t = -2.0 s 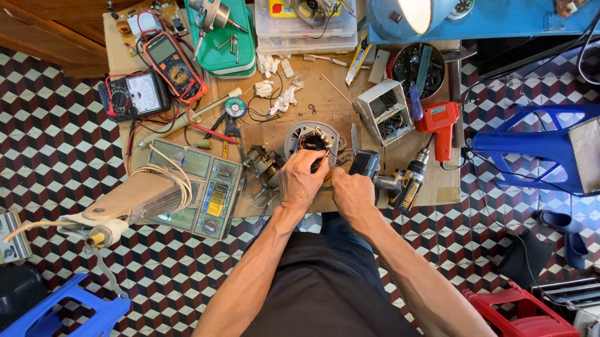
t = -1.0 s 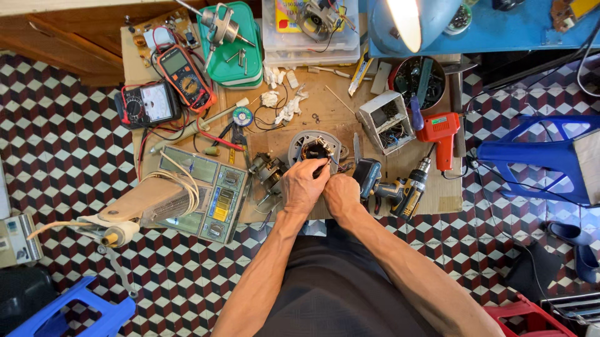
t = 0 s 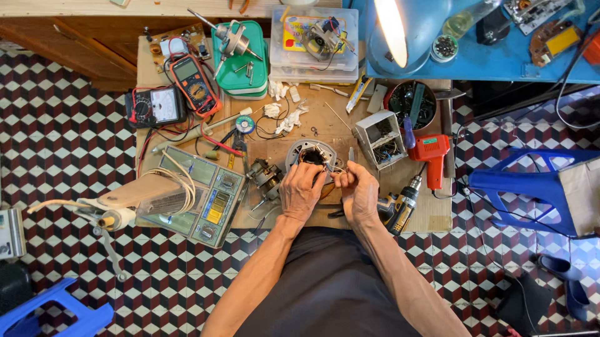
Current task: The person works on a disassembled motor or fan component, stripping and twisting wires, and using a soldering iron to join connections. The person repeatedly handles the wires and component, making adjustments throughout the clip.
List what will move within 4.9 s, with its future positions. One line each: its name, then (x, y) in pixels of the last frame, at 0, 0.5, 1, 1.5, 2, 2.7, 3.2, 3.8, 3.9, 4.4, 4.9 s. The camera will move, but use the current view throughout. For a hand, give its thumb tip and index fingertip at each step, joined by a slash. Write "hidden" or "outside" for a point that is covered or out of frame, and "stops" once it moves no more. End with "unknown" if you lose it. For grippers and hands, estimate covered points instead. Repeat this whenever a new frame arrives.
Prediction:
copper-wound motor stator with leads: (313, 159) (313, 158) (312, 160) (314, 163) (307, 165) (307, 165) (307, 165) (307, 165) (307, 165) (310, 168) (300, 165)
thin white tying string: (334, 171) (333, 158) (331, 169) (340, 183) (328, 206) hidden hidden hidden hidden hidden hidden
left hand: (323, 174)/(320, 170) (324, 172)/(320, 171) (323, 174)/(320, 172) (322, 183)/(315, 169) (321, 182)/(325, 181) (330, 185)/(331, 181) (332, 184)/(331, 181) (331, 187)/(330, 185) (331, 187)/(330, 185) (318, 197)/(313, 184) (320, 222)/(317, 215)
right hand: (353, 160)/(354, 178) (345, 155)/(343, 167) (345, 157)/(341, 168) (365, 193)/(353, 204) (336, 219)/(334, 216) (394, 177)/(387, 177) (386, 198)/(379, 197) (380, 200)/(374, 203) (377, 202)/(371, 205) (365, 210)/(359, 215) (346, 228)/(343, 228)

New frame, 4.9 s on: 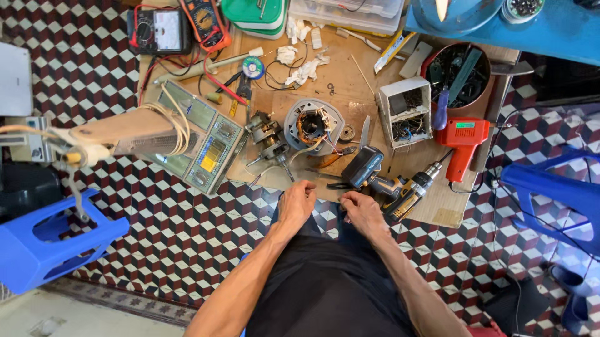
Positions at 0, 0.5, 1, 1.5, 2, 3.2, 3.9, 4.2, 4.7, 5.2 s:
copper-wound motor stator with leads: (312, 125) (312, 125) (312, 125) (312, 125) (312, 125) (308, 110) (352, 88) (356, 88) (356, 91) (342, 90)
thin white tying string: hidden (325, 153) (298, 180) (365, 150) (388, 147) (344, 138) (385, 75) (382, 75) (376, 76) (371, 77)
left hand: (315, 188)/(315, 180) (336, 163)/(344, 170) (285, 156)/(296, 170) (337, 179)/(344, 155) (367, 163)/(369, 162) (324, 120)/(314, 113) (351, 92)/(349, 84) (351, 87)/(352, 88) (354, 90)/(352, 93) (359, 98)/(352, 94)
right hand: (344, 200)/(342, 199) (330, 193)/(315, 195) (384, 191)/(379, 175) (421, 150)/(374, 132) (427, 137)/(419, 121) (380, 151)/(375, 146) (389, 87)/(385, 86) (389, 80)/(385, 80) (382, 85)/(378, 83) (383, 86)/(380, 76)

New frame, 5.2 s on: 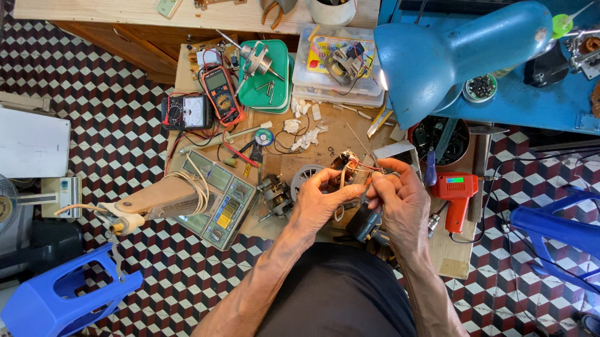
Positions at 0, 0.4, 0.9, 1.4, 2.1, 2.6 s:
copper-wound motor stator with leads: (345, 172) (337, 169) (338, 171) (305, 169) (312, 188) (309, 185)
thin white tying string: (368, 168) (360, 170) (358, 173) (335, 185) (334, 228) hidden
left hand: (358, 189)/(353, 180) (358, 189)/(345, 176) (359, 192)/(345, 175) (316, 188)/(307, 175) (314, 211)/(308, 188) (315, 206)/(320, 204)
right hand: (379, 177)/(376, 167) (375, 180)/(369, 170) (365, 182)/(366, 172) (358, 200)/(357, 201) (348, 257)/(349, 259) (347, 244)/(341, 239)

